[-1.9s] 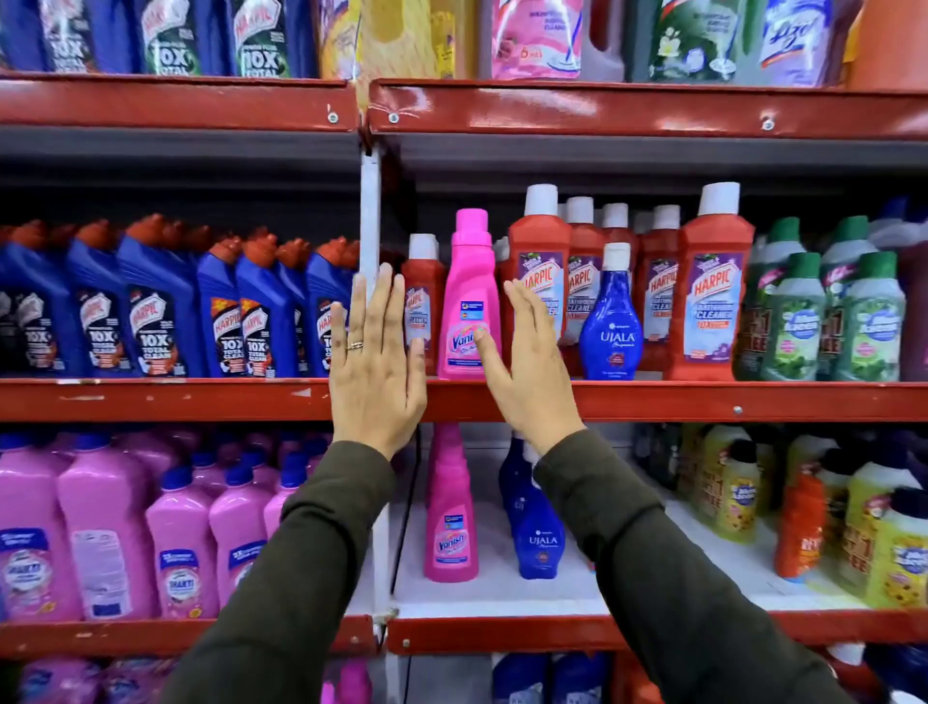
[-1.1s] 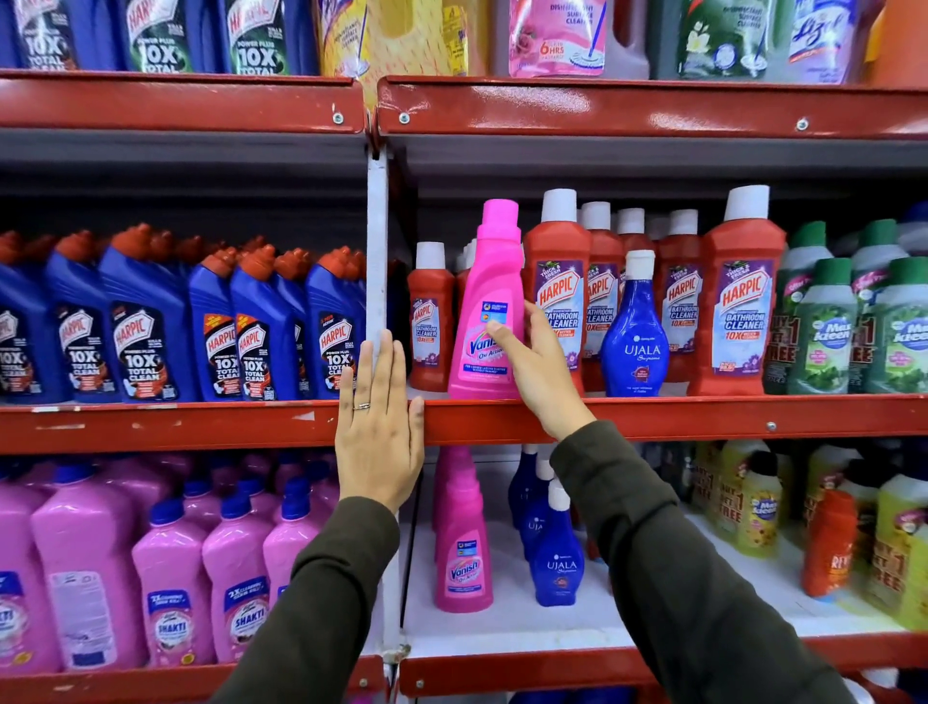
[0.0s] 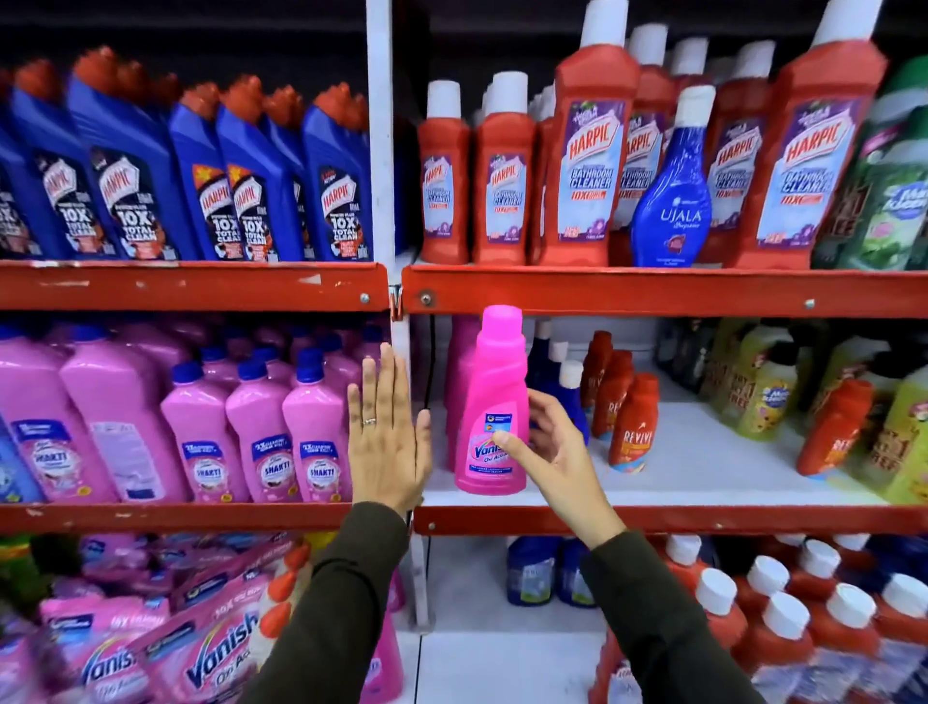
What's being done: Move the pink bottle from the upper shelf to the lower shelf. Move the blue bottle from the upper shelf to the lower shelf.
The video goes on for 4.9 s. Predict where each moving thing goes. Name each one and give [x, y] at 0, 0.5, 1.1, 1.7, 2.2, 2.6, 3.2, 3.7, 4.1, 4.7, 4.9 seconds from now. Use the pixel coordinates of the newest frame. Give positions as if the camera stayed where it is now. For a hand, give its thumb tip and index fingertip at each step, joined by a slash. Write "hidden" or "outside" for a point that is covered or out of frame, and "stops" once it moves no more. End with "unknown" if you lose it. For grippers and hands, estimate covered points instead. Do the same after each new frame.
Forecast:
pink Vanish bottle: [493, 406] [478, 434] stops
blue Ujala bottle: [676, 189] [676, 189] [676, 189] [676, 189] [676, 189] [675, 195] [694, 168] [668, 273] [608, 416] [580, 449] [580, 450]
left hand: [415, 406]/[386, 353] [433, 466]/[403, 424] [434, 470]/[405, 424] [471, 444]/[442, 391] [538, 283]/[512, 219] [540, 260]/[512, 202] [539, 259]/[513, 199] [536, 266]/[517, 202] [509, 406]/[486, 348] [506, 471]/[479, 429] [506, 472]/[479, 429]
right hand: [500, 435]/[513, 395] [483, 464]/[496, 429] [478, 460]/[492, 425] [543, 433]/[567, 387] [661, 274]/[707, 223] [688, 211]/[704, 168] [702, 184]/[719, 144] [684, 288]/[692, 238] [623, 434]/[624, 389] [589, 465]/[593, 427] [588, 464]/[593, 426]

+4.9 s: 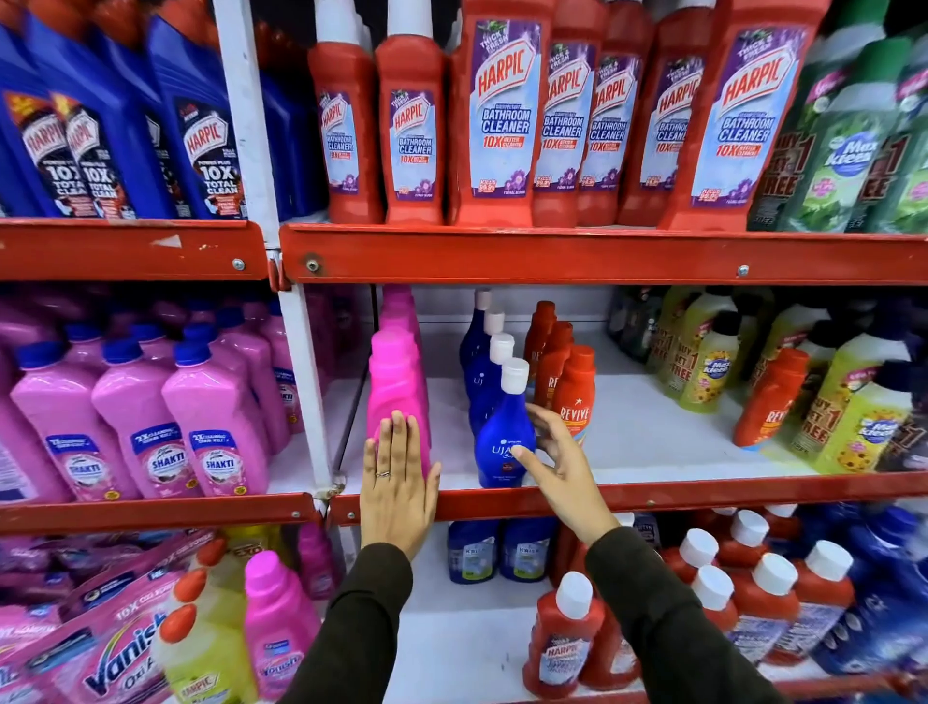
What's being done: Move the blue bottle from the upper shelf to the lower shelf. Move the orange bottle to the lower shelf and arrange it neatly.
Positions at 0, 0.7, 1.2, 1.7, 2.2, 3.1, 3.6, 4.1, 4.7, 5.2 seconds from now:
orange Revive bottle: [770, 399] [770, 399] [770, 399] [772, 401] [661, 405] [592, 430] [595, 422] [591, 425] stops
left hand: [427, 457]/[396, 411] [480, 460]/[453, 410] [532, 449]/[513, 403] [535, 451]/[515, 405] [533, 450]/[512, 404] [541, 455]/[520, 405] [592, 435]/[557, 416] [588, 432]/[564, 419] [498, 447]/[465, 425] [483, 435]/[469, 424]
right hand: [515, 445]/[521, 405] [531, 443]/[543, 403] [751, 395]/[781, 373] [768, 380]/[791, 369] [657, 379]/[683, 371] [600, 405]/[625, 384] [643, 423]/[601, 420] [629, 425]/[596, 422] [551, 444]/[527, 434] [541, 441]/[519, 442]

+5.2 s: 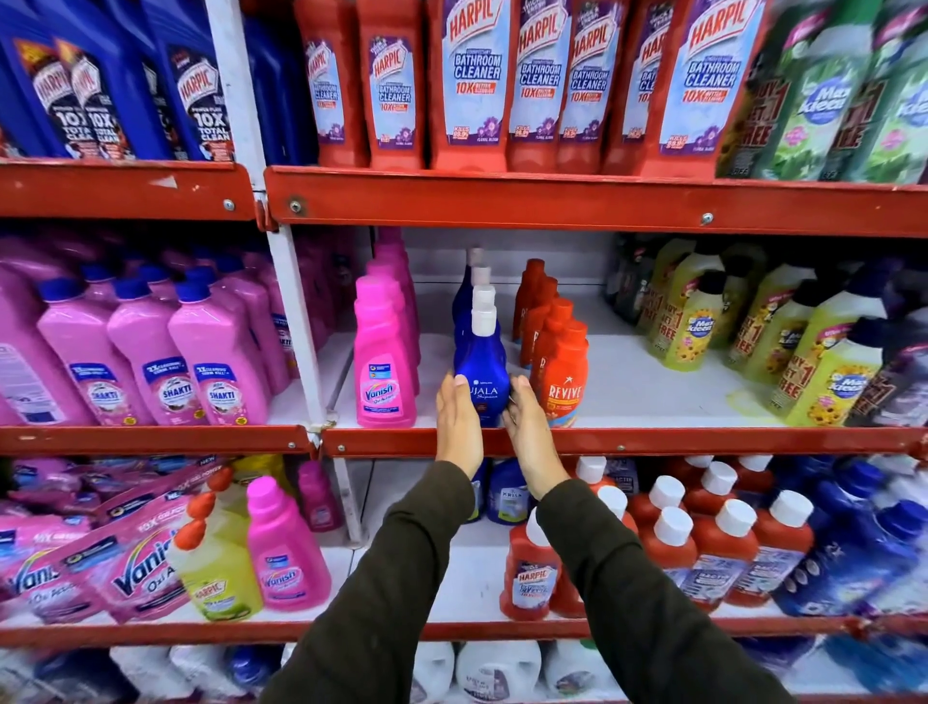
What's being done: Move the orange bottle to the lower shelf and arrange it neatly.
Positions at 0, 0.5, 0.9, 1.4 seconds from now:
left hand: [460, 376]/[451, 369] [415, 388]/[409, 356] [358, 376]/[373, 383] [365, 368]/[351, 358]
right hand: [513, 383]/[492, 382] [494, 392]/[480, 378] [406, 380]/[390, 381] [402, 383]/[409, 375]

